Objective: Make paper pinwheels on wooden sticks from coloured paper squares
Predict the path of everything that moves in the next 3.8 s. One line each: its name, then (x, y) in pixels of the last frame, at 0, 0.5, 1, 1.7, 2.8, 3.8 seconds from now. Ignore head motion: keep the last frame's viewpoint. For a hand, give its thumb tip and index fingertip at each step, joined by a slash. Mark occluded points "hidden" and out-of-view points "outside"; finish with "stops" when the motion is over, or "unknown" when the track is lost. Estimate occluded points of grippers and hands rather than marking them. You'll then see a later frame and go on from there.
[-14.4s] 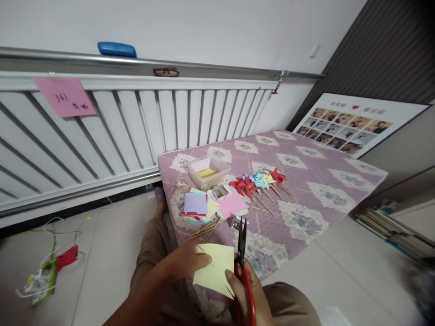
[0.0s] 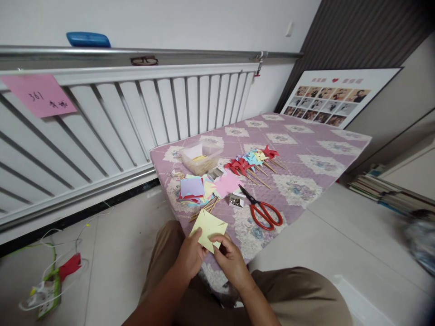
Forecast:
left hand: (204, 228)/(207, 225) (200, 228)/(209, 231) (212, 236)/(214, 233) (214, 235)/(218, 235) (211, 238)/(216, 235) (209, 239)/(214, 236)
right hand: (213, 246)/(209, 241) (214, 245)/(213, 246) (214, 243)/(212, 246) (214, 238)/(216, 245) (212, 238)/(217, 246) (222, 230)/(223, 228)

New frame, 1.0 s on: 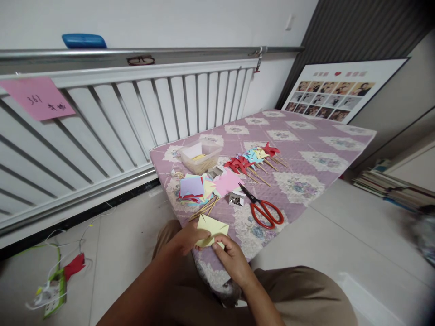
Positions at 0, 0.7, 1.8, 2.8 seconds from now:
right hand: (213, 242)/(211, 246) (213, 238)/(215, 245) (211, 237)/(216, 246) (221, 230)/(222, 227)

